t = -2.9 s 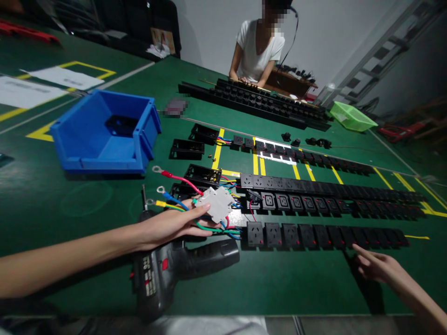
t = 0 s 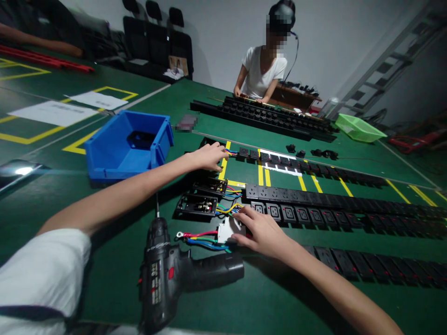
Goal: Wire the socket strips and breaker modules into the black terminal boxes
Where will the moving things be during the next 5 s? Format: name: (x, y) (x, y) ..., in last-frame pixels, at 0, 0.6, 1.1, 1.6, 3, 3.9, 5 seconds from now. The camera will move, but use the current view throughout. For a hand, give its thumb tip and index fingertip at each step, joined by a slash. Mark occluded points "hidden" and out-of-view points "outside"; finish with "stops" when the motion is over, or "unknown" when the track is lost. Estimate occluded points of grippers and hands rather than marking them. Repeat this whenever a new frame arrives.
black cordless drill: (173, 270) (173, 270) (173, 270) (173, 270) (120, 281) (113, 278) (113, 278)
black terminal box: hidden (202, 161) (196, 165) (195, 166) (186, 168) (195, 165) (187, 244)
white breaker module with wires: (230, 230) (232, 231) (232, 231) (232, 231) (232, 231) (232, 231) (251, 233)
black socket strip: (356, 265) (356, 265) (356, 265) (356, 265) (336, 261) (363, 266) (353, 262)
left hand: (221, 170)/(227, 160) (201, 170)/(209, 157) (197, 172)/(203, 160) (196, 174)/(203, 157) (124, 283)/(153, 260) (195, 172)/(200, 162) (181, 255)/(203, 234)
right hand: (234, 237)/(234, 219) (230, 180)/(225, 172) (210, 162)/(212, 161) (211, 162)/(211, 160) (266, 260)/(263, 241) (290, 258)/(293, 257) (247, 258)/(245, 253)

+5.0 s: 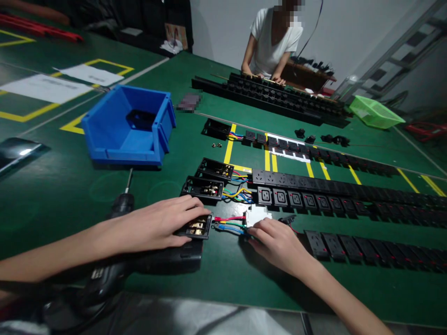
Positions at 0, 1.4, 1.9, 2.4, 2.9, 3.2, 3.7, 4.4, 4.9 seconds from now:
black cordless drill: (120, 264) (120, 264) (120, 264) (120, 264) (118, 232) (113, 233) (122, 244) stops
black terminal box: (195, 225) (196, 223) (196, 222) (203, 227) (201, 229) (201, 229) (203, 228) (214, 230) (216, 230)
white breaker module with wires: (258, 217) (261, 216) (263, 216) (263, 216) (266, 216) (267, 216) (269, 217) (275, 218) (274, 218)
left hand: (189, 235)/(211, 216) (194, 235)/(212, 212) (188, 233)/(201, 210) (195, 240)/(207, 212) (166, 276)/(191, 209) (157, 274)/(186, 208) (190, 239)/(202, 209) (201, 238)/(213, 215) (204, 238)/(216, 216)
right hand: (253, 240)/(252, 235) (249, 237)/(247, 238) (253, 239)/(250, 239) (247, 244)/(241, 240) (250, 240)/(247, 240) (253, 240)/(248, 237) (255, 240)/(253, 239) (257, 241)/(256, 243) (254, 241)/(251, 242)

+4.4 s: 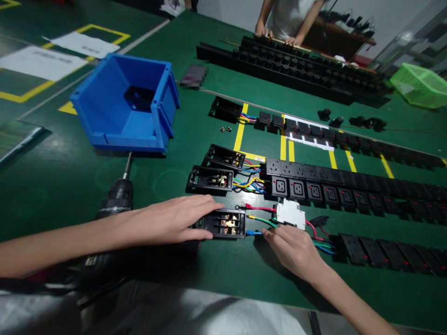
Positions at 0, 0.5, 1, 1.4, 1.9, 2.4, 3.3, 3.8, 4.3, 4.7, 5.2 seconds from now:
black cordless drill: (115, 258) (115, 258) (115, 258) (115, 258) (115, 258) (115, 258) (115, 258) (115, 258) (115, 258) (115, 258) (98, 269)
left hand: (209, 235)/(222, 209) (212, 235)/(225, 210) (214, 235)/(225, 210) (213, 235)/(226, 209) (214, 235)/(225, 209) (213, 233)/(225, 208) (215, 232)/(226, 208) (219, 212)/(230, 191) (223, 128)/(224, 124) (223, 130)/(224, 131) (203, 142)/(205, 145)
right hand: (269, 238)/(268, 240) (266, 239)/(263, 239) (263, 239)/(258, 235) (261, 240)/(257, 233) (261, 239)/(257, 231) (261, 240)/(257, 234) (262, 240)/(257, 234) (269, 241)/(264, 232) (278, 240)/(271, 235) (278, 244)/(271, 238) (152, 292)/(146, 243)

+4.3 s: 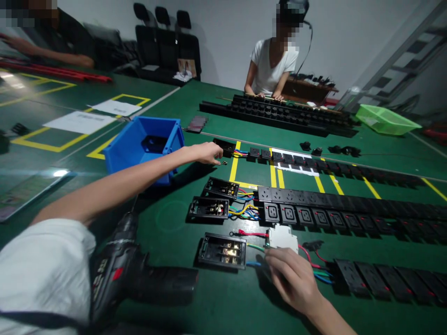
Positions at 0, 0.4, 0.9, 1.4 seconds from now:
black cordless drill: (127, 273) (127, 273) (115, 289) (106, 285)
left hand: (219, 164)/(220, 160) (219, 165)/(221, 165) (202, 177)/(204, 179) (188, 187)/(189, 186)
right hand: (273, 267)/(265, 261) (272, 271)/(265, 264) (149, 327)/(149, 272) (130, 302)/(117, 249)

